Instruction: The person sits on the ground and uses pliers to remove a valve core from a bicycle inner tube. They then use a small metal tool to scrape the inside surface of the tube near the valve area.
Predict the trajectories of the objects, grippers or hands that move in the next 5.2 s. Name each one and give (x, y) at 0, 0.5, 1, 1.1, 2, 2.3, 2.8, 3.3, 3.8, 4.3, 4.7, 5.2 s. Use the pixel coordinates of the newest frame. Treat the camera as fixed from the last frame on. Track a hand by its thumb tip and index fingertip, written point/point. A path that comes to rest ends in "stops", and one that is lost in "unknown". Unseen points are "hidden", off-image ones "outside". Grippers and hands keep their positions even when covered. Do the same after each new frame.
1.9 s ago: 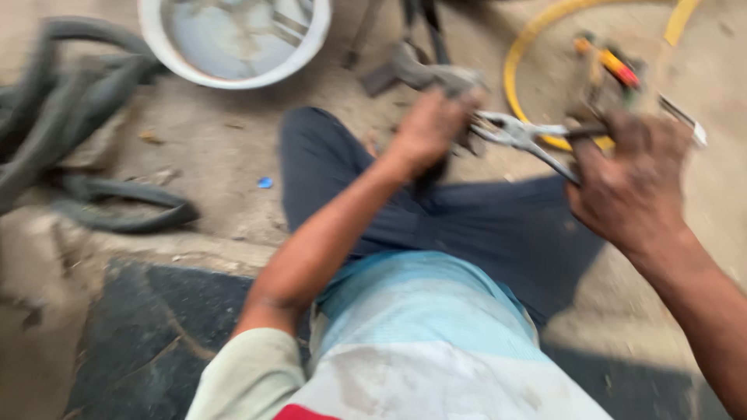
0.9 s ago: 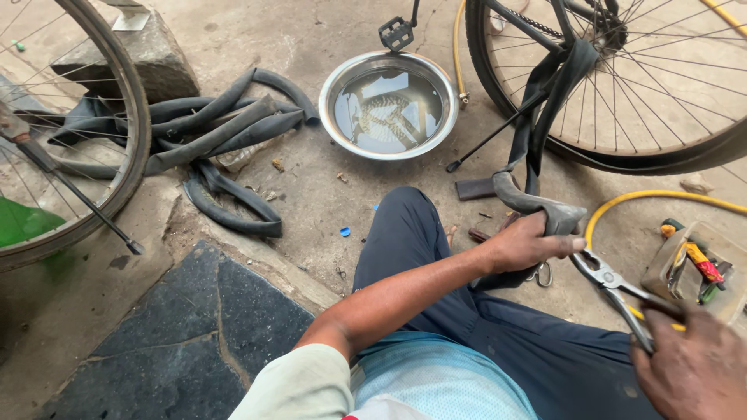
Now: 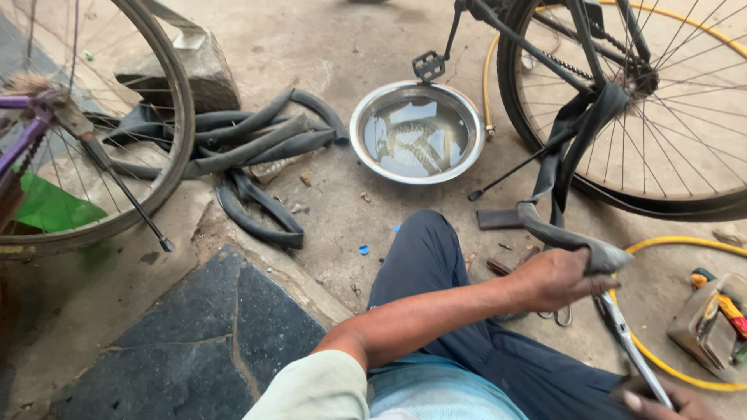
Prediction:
silver slip-joint pliers: (626, 341) (615, 377) (611, 350) (594, 373) (618, 333) (612, 338) (634, 338) (623, 341) (605, 366) (623, 345) (626, 346) (621, 353)
grey rubber bicycle inner tube with valve: (584, 246) (583, 256) (573, 250) (574, 253) (556, 244) (559, 245) (552, 241) (557, 252) (570, 255) (561, 248) stops
left hand: (614, 285)/(580, 273) (603, 302)/(601, 292) (595, 280)/(581, 283) (591, 286)/(579, 281) (570, 255)/(575, 269) (577, 264)/(569, 274) (561, 254)/(568, 264) (576, 270)/(571, 285) (585, 286)/(573, 283) (579, 270)/(574, 280) (579, 273)/(581, 285) (579, 278)/(576, 278)
right hand: (607, 389)/(616, 385) outside outside/(641, 411) outside (669, 385)/(674, 365) (641, 403)/(650, 386) outside/(662, 373) (674, 381)/(684, 366) outside (673, 404)/(683, 383) (690, 412)/(692, 382) (644, 415)/(667, 400)

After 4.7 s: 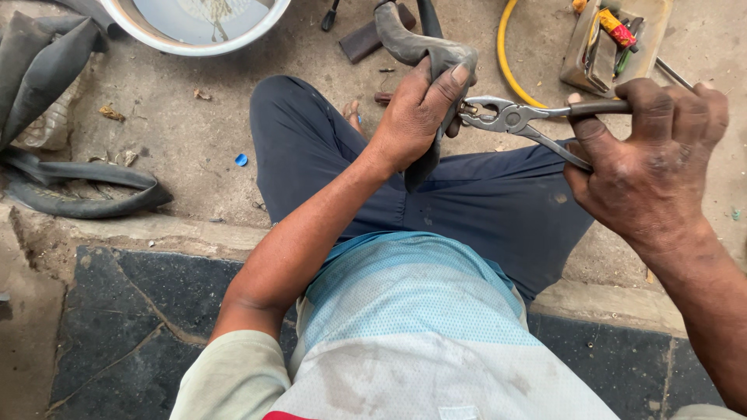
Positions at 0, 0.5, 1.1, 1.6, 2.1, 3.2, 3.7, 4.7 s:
silver slip-joint pliers: (528, 120) (525, 129) (522, 120) (510, 155) (520, 143) (522, 173) (503, 177) (501, 190)
grey rubber bicycle inner tube with valve: (439, 54) (438, 52) (432, 42) (454, 52) (431, 44) (440, 50) (451, 66) (445, 63)
left hand: (460, 70)/(469, 80) (462, 75)/(461, 75) (459, 65)/(460, 71) (478, 88)/(470, 83) (444, 76)/(458, 64) (451, 73)/(466, 80) (463, 97)/(470, 95) (464, 90)/(467, 88)
right hand: (591, 151)/(589, 124) (555, 174)/(572, 150) (564, 173)/(569, 128) (523, 202)/(528, 202) (543, 206)/(524, 184) (532, 234)/(519, 202) (542, 230)/(505, 217) (520, 242)/(491, 222)

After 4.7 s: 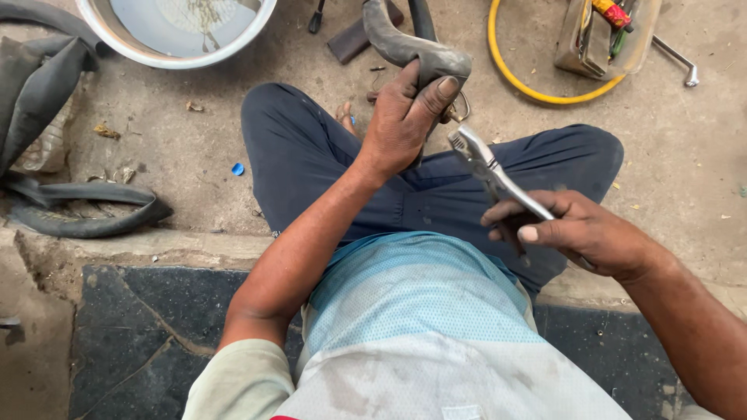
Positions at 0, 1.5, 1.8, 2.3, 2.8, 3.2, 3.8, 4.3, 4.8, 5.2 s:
silver slip-joint pliers: (500, 184) hidden hidden hidden hidden hidden (555, 251) stops
grey rubber bicycle inner tube with valve: (434, 60) (436, 92) (409, 96) (428, 90) (438, 93) (438, 90) (430, 87) stops
left hand: (455, 86)/(458, 83) (457, 126)/(461, 123) (428, 126)/(427, 125) (440, 122)/(446, 122) (452, 119)/(453, 115) (452, 118)/(447, 127) (443, 114)/(447, 118) stops
right hand: (522, 236)/(491, 217) (470, 139)/(462, 143) (432, 138)/(426, 145) (455, 139)/(458, 130) (465, 151)/(468, 132) (475, 156)/(473, 149) (476, 144)/(468, 129) (476, 146)/(465, 128) (472, 137)/(462, 129) (458, 133)/(454, 137)

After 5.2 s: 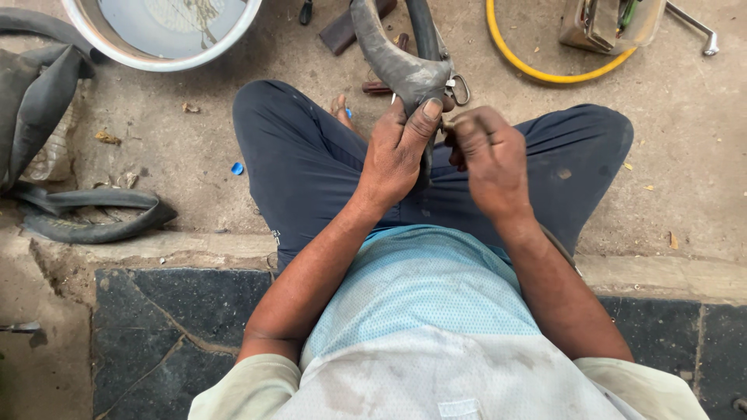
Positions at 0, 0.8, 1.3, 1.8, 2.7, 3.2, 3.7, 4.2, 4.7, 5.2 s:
grey rubber bicycle inner tube with valve: (418, 77) (421, 80) (413, 77) (421, 82) (427, 84) (430, 84) (428, 94) (439, 92) (451, 91) (509, 112)
left hand: (433, 105)/(447, 103) (435, 108)/(449, 107) (428, 104)/(444, 107) (437, 109)/(451, 109) (444, 112)/(453, 108) (443, 115)/(453, 106) (441, 131)/(455, 114) (452, 137)/(443, 134) (458, 139)/(450, 128) (517, 166)/(512, 138)
right hand: (454, 122)/(451, 126) (456, 132)/(454, 125) (464, 130)/(468, 122) (463, 136)/(468, 129) (442, 185)/(456, 152) (443, 178)/(448, 140) (453, 143)/(460, 128) (453, 143)/(462, 125) (473, 141)/(480, 126) (526, 154)/(517, 167)

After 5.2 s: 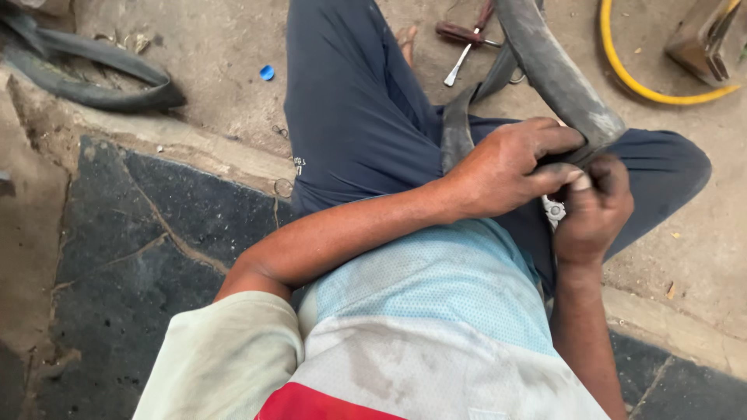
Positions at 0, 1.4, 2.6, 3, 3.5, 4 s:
grey rubber bicycle inner tube with valve: (587, 117) (589, 57) (538, 66) (535, 65) (530, 65) (527, 65)
left hand: (569, 177)/(575, 145) (590, 122)/(602, 75) (523, 128)/(527, 107) (526, 119)/(514, 107) (522, 123)/(510, 111) (514, 123)/(508, 110)
right hand: (588, 169)/(566, 177) (617, 116)/(586, 127) (550, 131)/(554, 117) (554, 117)/(528, 135) (544, 121)/(513, 137) (538, 120)/(512, 137)

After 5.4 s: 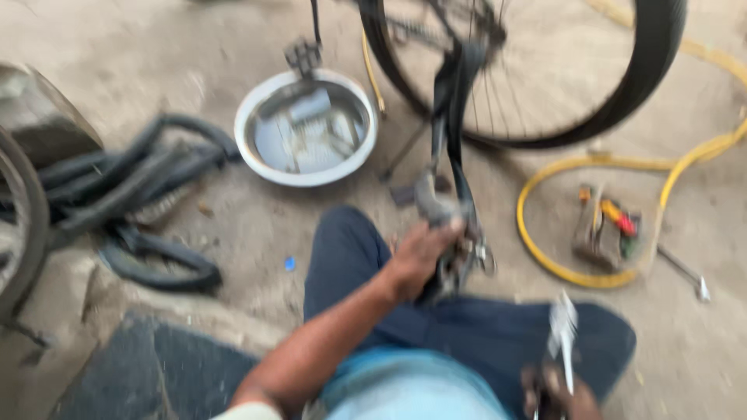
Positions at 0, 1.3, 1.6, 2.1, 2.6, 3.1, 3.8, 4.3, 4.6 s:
silver slip-joint pliers: (565, 341) (540, 299) (528, 332) (539, 290) (540, 295) (528, 314) (522, 326) (541, 287) (535, 288)
grey rubber bicycle inner tube with valve: (441, 208) (468, 232) (475, 238) (464, 223) (467, 227) (466, 223) (474, 230) (460, 220) (462, 223)
left hand: (460, 224)/(472, 233) (487, 263)/(480, 262) (491, 276)/(482, 267) (481, 244)/(486, 252) (489, 245)/(484, 262) (486, 253)/(477, 257) (491, 254)/(480, 256) (475, 233)/(481, 248) (483, 238)/(486, 254)
right hand: (542, 366)/(527, 368) (578, 338)/(582, 318) (549, 388)/(532, 365) (576, 325)/(576, 294) (587, 327)/(593, 309) (542, 383)/(533, 353) (531, 393)/(520, 369) (585, 337)/(584, 300) (590, 319)/(582, 283)

